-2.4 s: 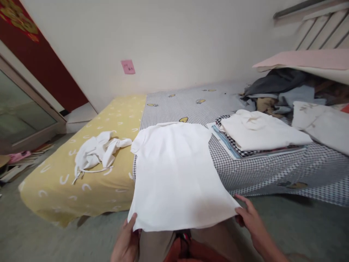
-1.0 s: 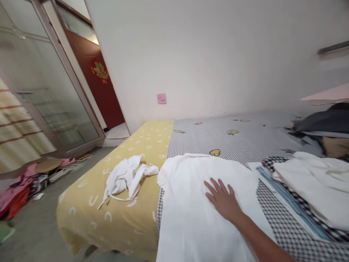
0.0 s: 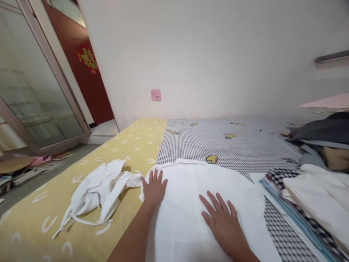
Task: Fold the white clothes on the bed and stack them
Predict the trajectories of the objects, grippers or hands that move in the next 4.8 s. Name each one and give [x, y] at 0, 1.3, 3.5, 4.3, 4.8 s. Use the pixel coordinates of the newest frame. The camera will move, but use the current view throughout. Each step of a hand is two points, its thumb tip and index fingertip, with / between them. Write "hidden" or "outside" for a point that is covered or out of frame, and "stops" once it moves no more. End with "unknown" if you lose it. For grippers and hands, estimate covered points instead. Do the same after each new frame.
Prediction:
white collared shirt: [203, 211] [203, 211] outside outside [225, 258]
left hand: [165, 179]/[161, 171] [139, 193]/[138, 196] outside outside unknown
right hand: [204, 211]/[200, 197] [203, 210]/[200, 196] [220, 234]/[212, 209] outside outside

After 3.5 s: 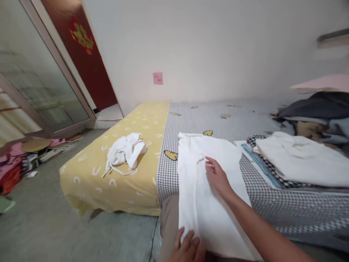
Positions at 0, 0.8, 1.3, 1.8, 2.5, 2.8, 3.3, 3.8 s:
white collared shirt: [210, 191] [215, 192] [210, 184] [209, 169] [206, 163] [208, 160] [205, 162] [207, 166]
left hand: [204, 256]/[204, 247] [189, 250]/[178, 218] unknown
right hand: [208, 170]/[204, 160] [202, 217]/[209, 224] [202, 230]/[194, 206] [224, 179]/[218, 179] [190, 140]/[190, 136] [182, 136]/[182, 137] [193, 138]/[192, 131] [236, 150]/[234, 150]

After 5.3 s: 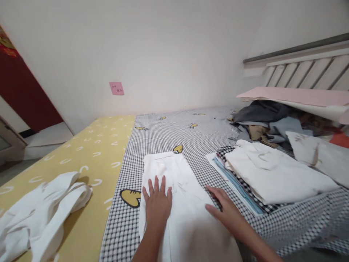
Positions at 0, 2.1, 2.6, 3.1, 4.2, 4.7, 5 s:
white collared shirt: [179, 205] hidden [172, 213] [172, 213] [175, 229] [180, 239] [185, 249]
left hand: [167, 189]/[163, 176] [164, 189]/[162, 176] [163, 191]/[161, 177] [134, 240]/[136, 218] outside unknown

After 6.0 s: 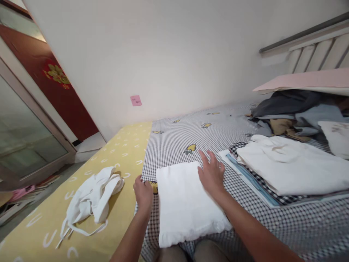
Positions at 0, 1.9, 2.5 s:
right hand: [199, 166]/[197, 152] [186, 186]/[182, 177] [192, 214]/[181, 194]

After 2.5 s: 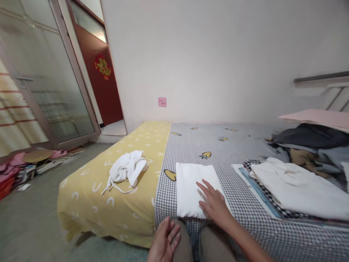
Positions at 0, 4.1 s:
white collared shirt: [196, 189] [197, 208]
left hand: [167, 220]/[167, 220] [171, 194]/[164, 197]
right hand: [203, 201]/[196, 185] [215, 190]/[212, 188]

